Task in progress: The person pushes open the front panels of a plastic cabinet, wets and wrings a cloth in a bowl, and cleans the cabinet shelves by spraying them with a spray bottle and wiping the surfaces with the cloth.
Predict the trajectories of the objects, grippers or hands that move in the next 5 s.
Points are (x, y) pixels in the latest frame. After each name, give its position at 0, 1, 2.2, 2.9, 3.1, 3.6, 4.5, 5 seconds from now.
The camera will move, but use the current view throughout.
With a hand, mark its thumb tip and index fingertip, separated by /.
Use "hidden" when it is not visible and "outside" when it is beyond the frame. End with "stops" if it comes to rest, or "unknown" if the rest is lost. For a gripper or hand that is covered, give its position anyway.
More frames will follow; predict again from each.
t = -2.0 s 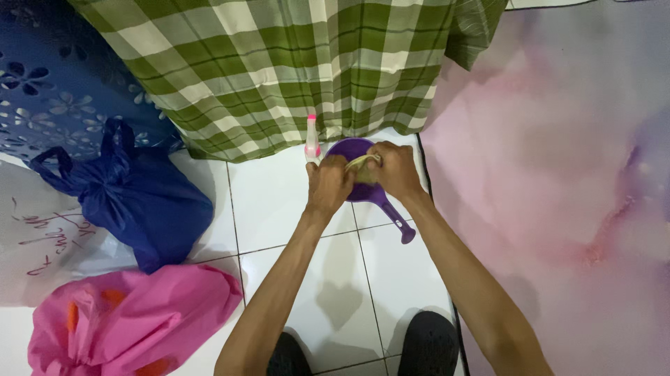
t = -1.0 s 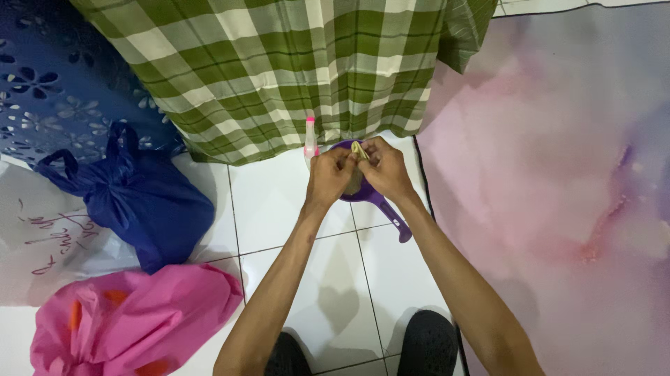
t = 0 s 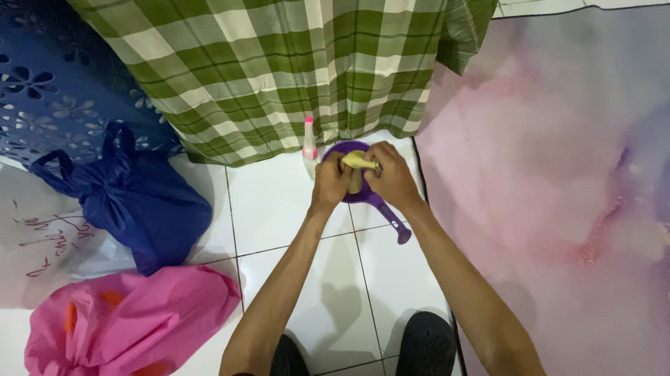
yellow cloth: (358, 165) (360, 166) (354, 185) (354, 183) (355, 175) stops
left hand: (350, 162)/(347, 160) (360, 193)/(350, 150) (344, 188)/(345, 187) (348, 185)/(345, 189) (348, 186)/(348, 176) (344, 174)/(348, 160) (346, 175)/(343, 175) (348, 177)/(346, 172)
right hand: (370, 171)/(370, 159) (362, 167)/(373, 155) (360, 181)/(363, 177) (359, 178)/(365, 181) (361, 173)/(359, 165) (354, 185)/(356, 167) (358, 173)/(359, 169) (357, 166)/(358, 157)

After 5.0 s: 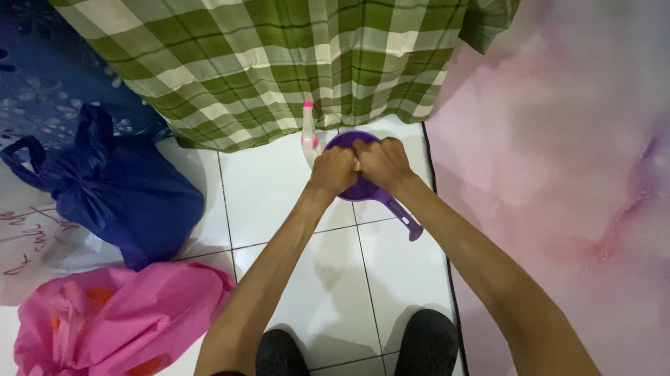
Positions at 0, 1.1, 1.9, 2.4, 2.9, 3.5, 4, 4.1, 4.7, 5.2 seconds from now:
yellow cloth: (357, 165) (364, 173) (360, 169) (358, 167) (361, 157) (364, 164) (358, 165) (359, 166) (359, 150) (367, 150)
left hand: (351, 171)/(350, 165) (357, 169)/(362, 158) (351, 173)/(348, 173) (356, 175)/(354, 174) (340, 159)/(350, 147) (348, 161)/(351, 155) (352, 172)/(351, 170) (353, 173)/(353, 171) (360, 166)/(357, 144) (369, 159)/(360, 151)
right hand: (362, 159)/(363, 150) (366, 182)/(368, 181) (364, 172)/(368, 169) (362, 162)/(365, 160) (367, 156)/(364, 151) (361, 181)/(365, 172) (359, 161)/(365, 161) (357, 159)/(364, 160) (361, 169)/(361, 137) (370, 143)/(376, 135)

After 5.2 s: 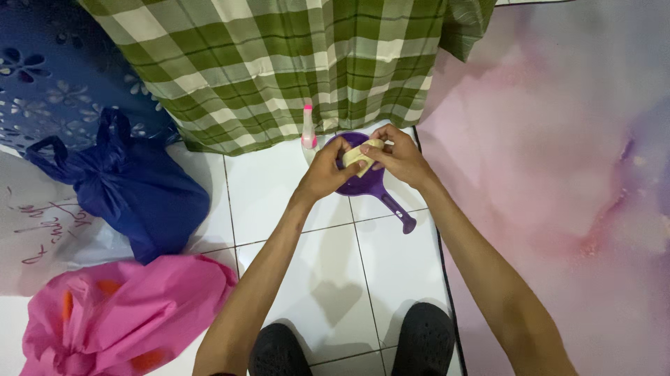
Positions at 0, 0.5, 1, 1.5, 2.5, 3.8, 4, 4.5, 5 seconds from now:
yellow cloth: (361, 156) (368, 147) (349, 150) (364, 138) (356, 142) (352, 142) (355, 143) (366, 139) (362, 146)
clear spray bottle with pink nozzle: (309, 137) (309, 137) (309, 137) (309, 137) (309, 137) (309, 137) (309, 137) (309, 137) (291, 137)
left hand: (364, 163)/(354, 156) (349, 154)/(350, 146) (355, 134)/(346, 115) (338, 114)/(341, 128) (327, 138)/(347, 113) (346, 131)/(341, 128) (346, 135)/(338, 130) (321, 154)/(294, 126) (315, 144)/(310, 133)
right hand: (364, 149)/(370, 142) (378, 143)/(374, 126) (358, 160)/(358, 138) (381, 124)/(373, 112) (379, 133)/(385, 136) (361, 152)/(363, 126) (365, 145)/(364, 131) (372, 137)/(374, 129) (369, 142)/(371, 138)

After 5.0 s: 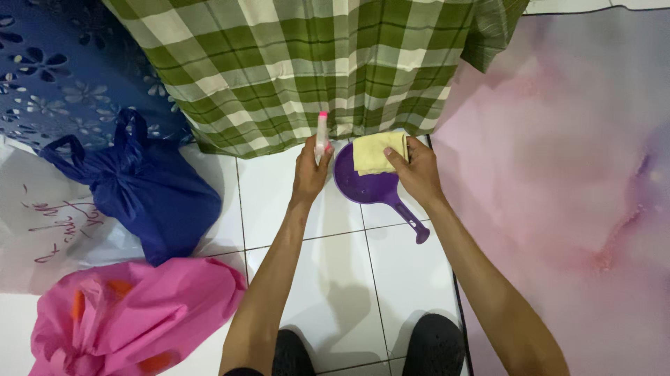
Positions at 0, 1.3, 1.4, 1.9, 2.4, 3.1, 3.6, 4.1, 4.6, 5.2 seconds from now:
yellow cloth: (379, 153) outside hidden hidden hidden hidden hidden hidden hidden hidden
left hand: (331, 148)/(326, 137) (304, 60)/(283, 15) unknown
right hand: (387, 150)/(388, 145) (532, 1)/outside outside unknown

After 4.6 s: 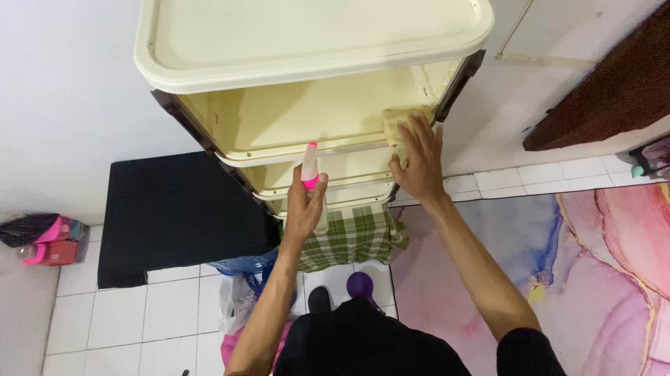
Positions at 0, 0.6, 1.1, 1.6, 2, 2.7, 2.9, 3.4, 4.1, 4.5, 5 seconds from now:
clear spray bottle with pink nozzle: (310, 179) (358, 175) (365, 170) (381, 159) (359, 164) (342, 143) (375, 138) (387, 160) (381, 213) (369, 205) (398, 189)
left hand: (324, 174)/(316, 169) (359, 183)/(349, 153) (300, 185)/(273, 151) (301, 187)/(272, 151) (300, 187)/(266, 154) (294, 193)/(263, 155) (295, 192)/(263, 156) (295, 193)/(264, 157) (324, 220)/(309, 192) (321, 215)/(309, 185) (320, 214)/(310, 183)
right hand: (398, 157)/(400, 127) (345, 182)/(349, 150) (344, 159)/(348, 159) (363, 142)/(367, 142) (338, 151)/(340, 135) (319, 128)/(320, 127) (358, 121)/(359, 127) (369, 145)/(373, 133) (366, 201)/(371, 188) (354, 199)/(358, 183) (385, 177)/(389, 172)

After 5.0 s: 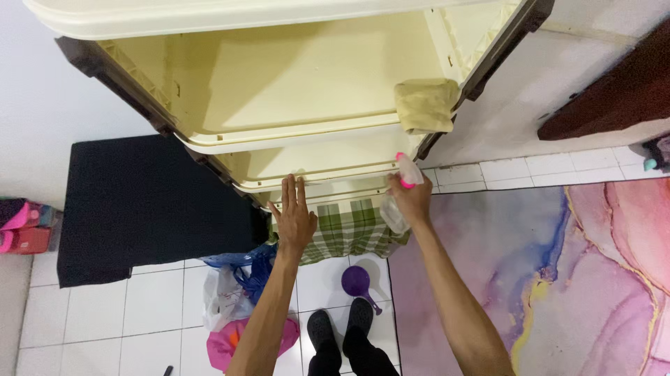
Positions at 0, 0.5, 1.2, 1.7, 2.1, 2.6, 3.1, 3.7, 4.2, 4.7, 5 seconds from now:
clear spray bottle with pink nozzle: (404, 188) (395, 195) (337, 196) (321, 199) (275, 194) (297, 198) (369, 219) (393, 203) (374, 205) (355, 203) (324, 206)
left hand: (311, 215)/(299, 178) (308, 216)/(297, 176) (315, 217)/(299, 181) (337, 204)/(313, 181) (289, 191)/(275, 187) (311, 198)/(297, 189) (377, 239)/(344, 197) (329, 212)/(312, 188) (325, 216)/(312, 186) (366, 234)/(346, 194) (337, 209)/(320, 189)
right hand: (390, 174)/(393, 167) (377, 180)/(386, 165) (316, 184)/(326, 170) (332, 209)/(343, 172) (364, 199)/(375, 163) (366, 195)/(373, 161) (353, 224)/(356, 203) (381, 190)/(385, 187) (358, 200)/(360, 183) (341, 195)/(347, 189) (326, 217)/(337, 181)

